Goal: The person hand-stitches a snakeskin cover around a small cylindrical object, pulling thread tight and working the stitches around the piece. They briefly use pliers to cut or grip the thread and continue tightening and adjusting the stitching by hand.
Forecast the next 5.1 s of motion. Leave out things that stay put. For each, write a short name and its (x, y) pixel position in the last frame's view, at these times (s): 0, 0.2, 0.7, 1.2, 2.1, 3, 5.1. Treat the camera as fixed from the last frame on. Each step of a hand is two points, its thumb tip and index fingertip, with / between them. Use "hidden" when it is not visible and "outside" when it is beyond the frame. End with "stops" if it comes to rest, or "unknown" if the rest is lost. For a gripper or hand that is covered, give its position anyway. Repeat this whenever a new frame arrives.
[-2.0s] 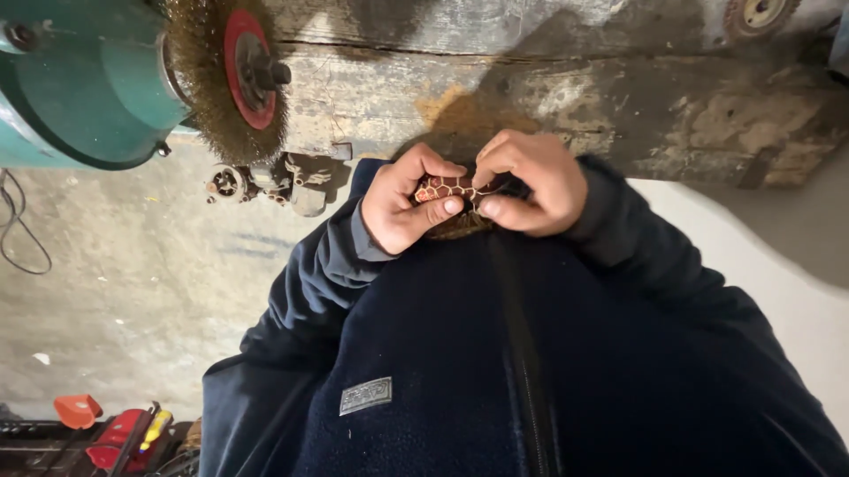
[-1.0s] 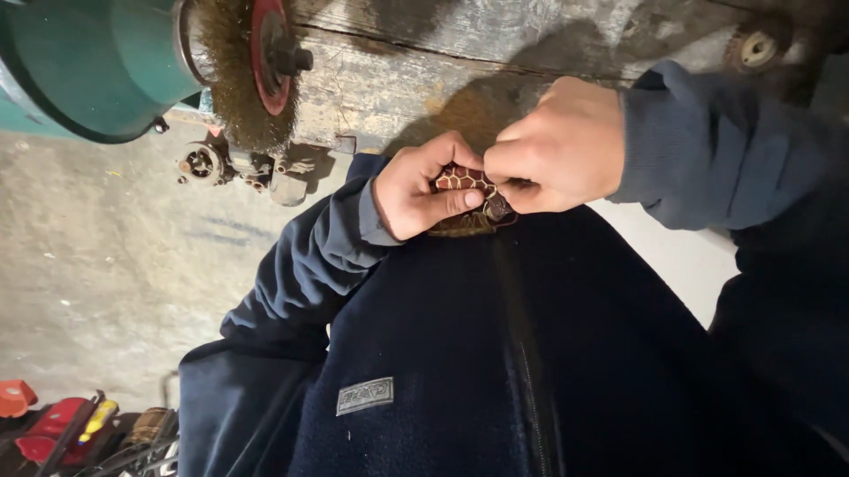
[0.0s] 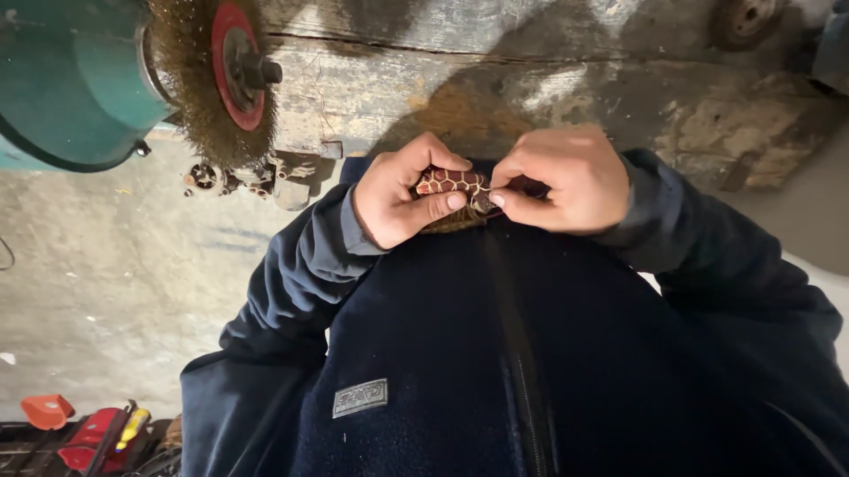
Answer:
copper wire coil laced with white string: (459, 195) (458, 195) (457, 194) (456, 195) (460, 194) (454, 195) (439, 84)
left hand: (463, 200)/(459, 172) (462, 200)/(460, 173) (462, 197)/(456, 174) (467, 200)/(460, 176) (465, 200)/(454, 156) (457, 204)/(456, 170) (338, 15)/(437, 50)
right hand: (498, 196)/(501, 181) (492, 195)/(498, 182) (490, 192)/(487, 179) (490, 186)/(489, 179) (492, 181)/(486, 163) (527, 73)/(502, 84) unknown

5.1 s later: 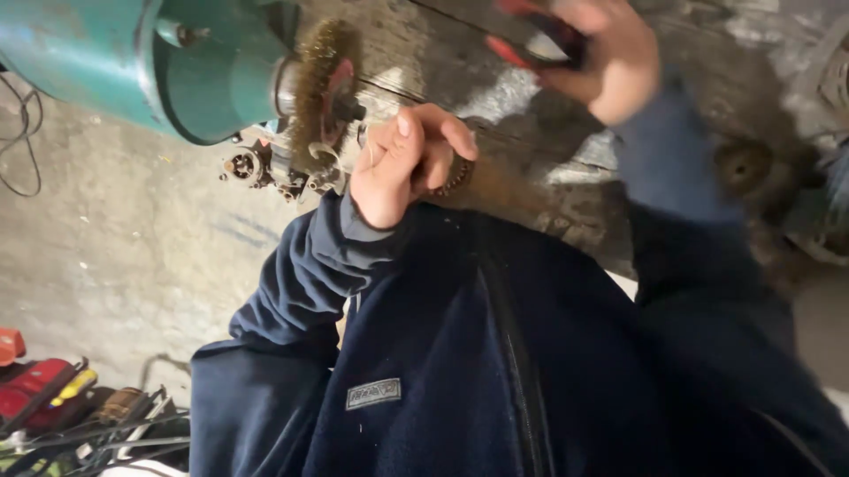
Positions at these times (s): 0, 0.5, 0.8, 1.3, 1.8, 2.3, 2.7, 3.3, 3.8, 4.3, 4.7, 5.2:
red and black cutting pliers: hidden (545, 222) (639, 203) (472, 233) (475, 222) (482, 218) (474, 213) (471, 220) (481, 221) (487, 250) (478, 282) (506, 191)
piece of white string: hidden (438, 193) (433, 197) (427, 203) (438, 200) (444, 172) (439, 176) (430, 193) hidden hidden hidden hidden
left hand: (404, 113)/(467, 146) (368, 234)/(414, 260) (406, 212)/(410, 198) (438, 215)/(435, 213) (447, 205)/(446, 212) (482, 178)/(471, 192) (472, 178)/(461, 179) (463, 176)/(459, 176) (476, 208)/(464, 206) (279, 247)/(247, 223) (166, 226)/(152, 213) (159, 233)/(164, 217)

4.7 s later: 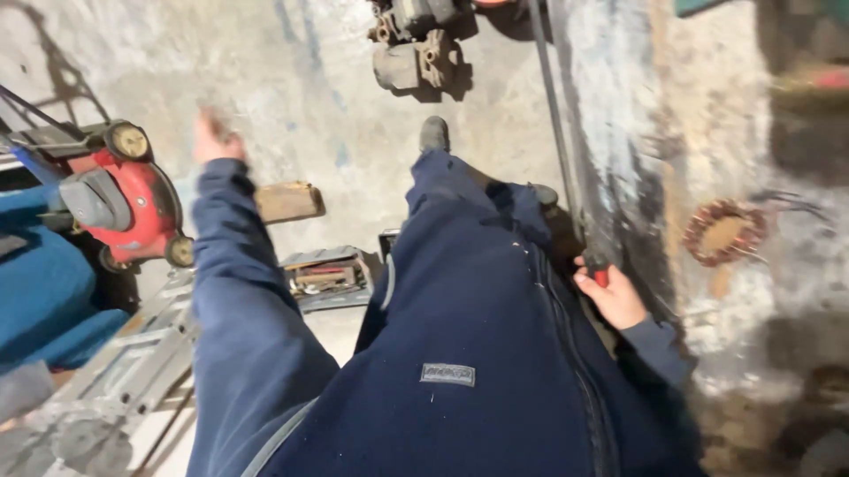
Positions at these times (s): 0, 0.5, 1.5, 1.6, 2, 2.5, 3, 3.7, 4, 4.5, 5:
copper wire coil laced with white string: (723, 233) (723, 233) (612, 183) (614, 189) (592, 165) (581, 178) (556, 188) (558, 210) (561, 211) (556, 208) (550, 202)
red and black cutting pliers: (596, 262) (725, 181) (747, 171) stops
left hand: (231, 128)/(217, 108) (269, 141)/(270, 121) (672, 205)/(667, 187) (676, 200)/(671, 194) (647, 186)/(658, 139) (616, 181)/(636, 133) (599, 205)/(628, 174) (613, 227)/(620, 202) (623, 237)/(631, 203) (622, 239)/(629, 208) (618, 221)/(620, 200)
right hand: (584, 276)/(582, 260) (681, 214)/(688, 186) (694, 222)/(742, 163) (685, 236)/(715, 181) (665, 210)/(697, 145) (686, 191)/(712, 182) (736, 242)/(706, 240) (676, 250)/(678, 254) (678, 260)/(684, 237) (636, 251)/(662, 237) (638, 247)/(660, 231)

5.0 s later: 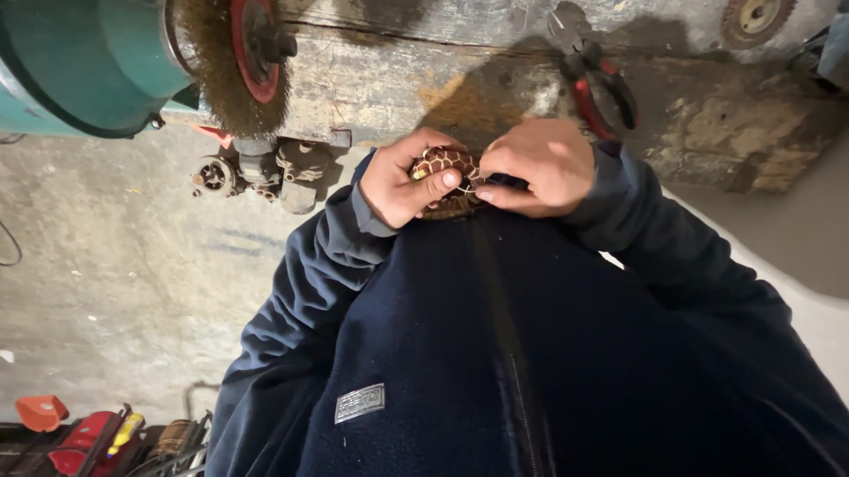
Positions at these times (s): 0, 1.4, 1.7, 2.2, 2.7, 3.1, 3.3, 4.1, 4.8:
copper wire coil laced with white string: (446, 179) (447, 179) (446, 178) (443, 176) (446, 182) (457, 182) (442, 180) (447, 184) (469, 182)
left hand: (456, 178)/(459, 157) (451, 170)/(454, 155) (450, 168)/(454, 156) (441, 157)/(445, 148) (447, 174)/(449, 154) (452, 182)/(456, 161) (446, 182)/(450, 157) (458, 209)/(442, 169) (477, 218)/(461, 186)
right hand: (480, 194)/(484, 172) (489, 183)/(483, 163) (492, 180)/(484, 171) (478, 168)/(481, 151) (480, 169)/(484, 155) (501, 171)/(514, 158) (525, 172)/(538, 161) (488, 203)/(491, 178) (491, 196)/(502, 192)

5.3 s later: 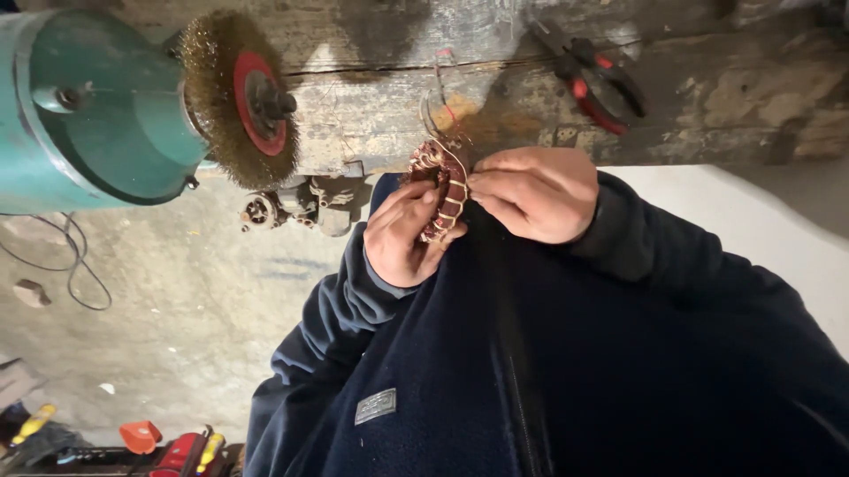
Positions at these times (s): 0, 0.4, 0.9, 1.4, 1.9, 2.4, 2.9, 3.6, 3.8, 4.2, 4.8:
copper wire coil laced with white string: (444, 188) (452, 181) (456, 180) (448, 172) (449, 175) (455, 175) (462, 176) (473, 183) (483, 195) (478, 190) (479, 189)
left hand: (464, 230)/(436, 192) (471, 242)/(435, 178) (471, 219)/(424, 136) (479, 219)/(454, 152) (483, 221)/(460, 155) (484, 226)/(461, 157) (484, 227)/(470, 158) (487, 235)/(486, 157) (478, 240)/(477, 150) (474, 237)/(467, 146) (474, 234)/(468, 143)
right hand: (476, 193)/(482, 179) (479, 179)/(490, 171) (477, 200)/(481, 165) (474, 192)/(485, 167) (473, 191)/(486, 162) (478, 189)/(497, 176) (500, 188)/(501, 173) (518, 194)/(525, 180) (518, 201)/(518, 187) (498, 201)/(503, 192) (516, 190)/(505, 175)

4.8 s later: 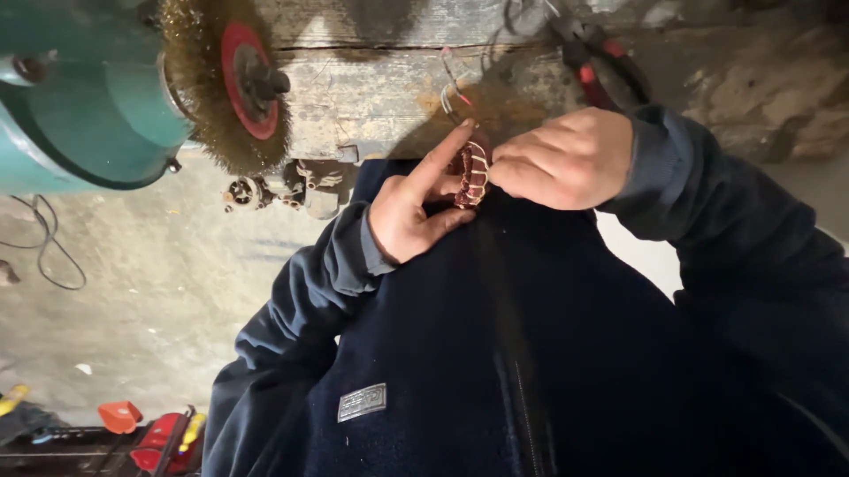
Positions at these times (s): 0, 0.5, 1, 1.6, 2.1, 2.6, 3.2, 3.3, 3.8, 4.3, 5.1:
copper wire coil laced with white string: (471, 172) (452, 170) (462, 166) (455, 159) (470, 158) (462, 156) (431, 163) (424, 165) (417, 160) (439, 163) (470, 208)
left hand: (464, 219)/(461, 124) (465, 216)/(439, 124) (473, 216)/(453, 121) (476, 211)/(462, 127) (463, 203)/(433, 110) (443, 184)/(426, 108) (442, 185)/(407, 94) (443, 184)/(405, 93) (433, 181)/(401, 108) (443, 178)/(420, 113) (440, 206)/(443, 190)
right hand: (509, 175)/(498, 158) (470, 172)/(481, 152) (484, 182)/(487, 170) (494, 161)/(489, 155) (491, 164)/(499, 154) (486, 176)/(495, 171) (436, 181)/(441, 117) (436, 167)/(440, 141) (441, 163)/(434, 132) (456, 198)/(442, 202) (485, 183)/(452, 160)

